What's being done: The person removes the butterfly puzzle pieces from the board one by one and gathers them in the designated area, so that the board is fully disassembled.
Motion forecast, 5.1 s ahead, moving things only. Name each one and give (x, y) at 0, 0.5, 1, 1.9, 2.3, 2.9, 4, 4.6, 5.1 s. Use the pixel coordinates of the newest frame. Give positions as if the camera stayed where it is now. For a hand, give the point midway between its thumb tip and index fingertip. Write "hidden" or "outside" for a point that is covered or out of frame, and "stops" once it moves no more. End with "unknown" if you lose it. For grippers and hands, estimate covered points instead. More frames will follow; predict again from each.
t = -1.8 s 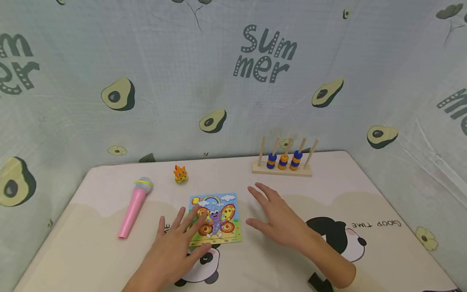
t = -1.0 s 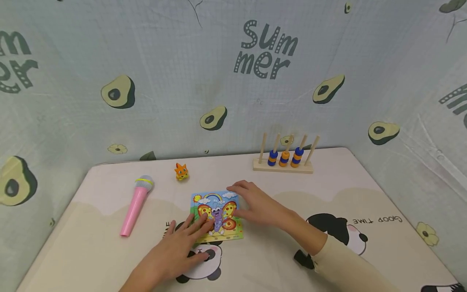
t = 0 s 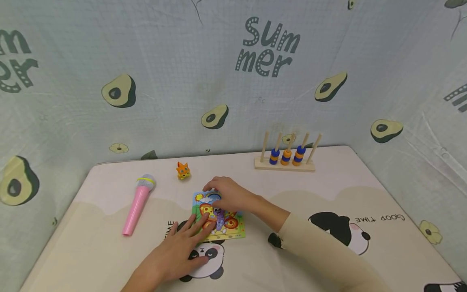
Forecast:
puzzle piece with yellow sun: (203, 200) (203, 199) (202, 198) (203, 199) (204, 197) (213, 194) (237, 190) (248, 191) (249, 192)
right hand: (204, 199) (200, 200) (199, 201) (198, 201) (200, 200) (209, 197) (234, 192) (246, 192) (247, 192)

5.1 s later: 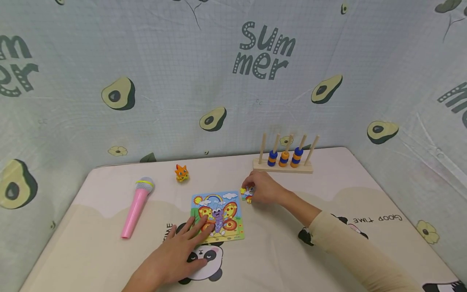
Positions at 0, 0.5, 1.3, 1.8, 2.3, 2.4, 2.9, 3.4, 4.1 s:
right hand: (245, 194) (245, 194) (245, 194) (246, 195) (243, 192) (240, 191) (224, 194) (213, 199) (210, 202)

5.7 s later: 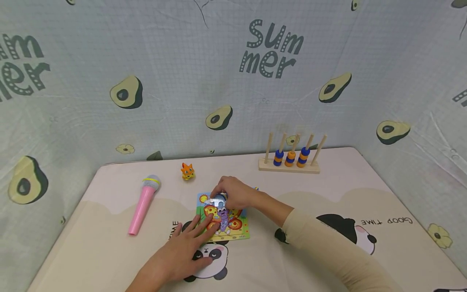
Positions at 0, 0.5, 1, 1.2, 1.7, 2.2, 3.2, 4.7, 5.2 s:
puzzle piece with rainbow: (219, 200) (220, 199) (219, 199) (219, 199) (221, 199) (227, 197) (250, 192) (268, 192) (268, 192)
right hand: (215, 203) (215, 203) (214, 204) (214, 204) (215, 204) (222, 200) (247, 194) (267, 194) (268, 194)

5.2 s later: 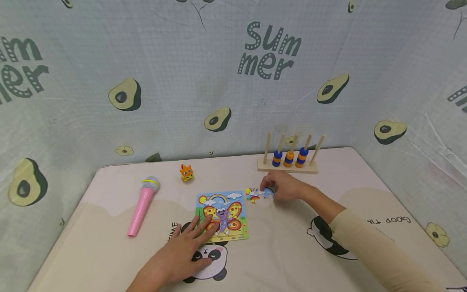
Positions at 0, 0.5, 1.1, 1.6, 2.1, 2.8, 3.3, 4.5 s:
right hand: (266, 195) (265, 194) (247, 191) (232, 196) stops

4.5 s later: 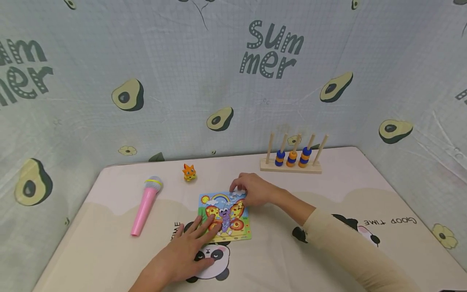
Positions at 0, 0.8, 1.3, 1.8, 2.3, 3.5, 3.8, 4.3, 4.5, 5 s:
puzzle piece with white cloud: (239, 195) (254, 192) (266, 191) (279, 189) (287, 189) stops
right hand: (232, 199) (249, 194) (262, 192) (275, 191) (283, 189) (286, 191) (286, 191) (286, 189) (283, 186) (261, 192)

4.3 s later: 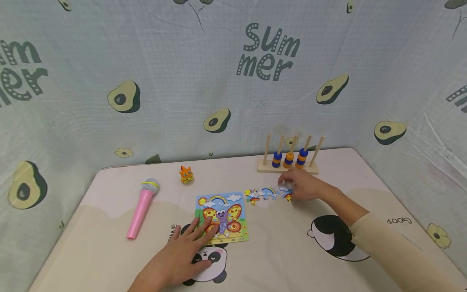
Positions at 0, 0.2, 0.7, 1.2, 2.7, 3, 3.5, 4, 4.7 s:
puzzle piece with yellow butterfly wing: (207, 214) (207, 214) (207, 214) (207, 214) (207, 215) (207, 214) (207, 214) (207, 214) (221, 211)
right hand: (283, 190) (280, 187) (258, 193) (228, 205) (204, 217) (203, 217) (201, 219) (201, 218) (215, 215)

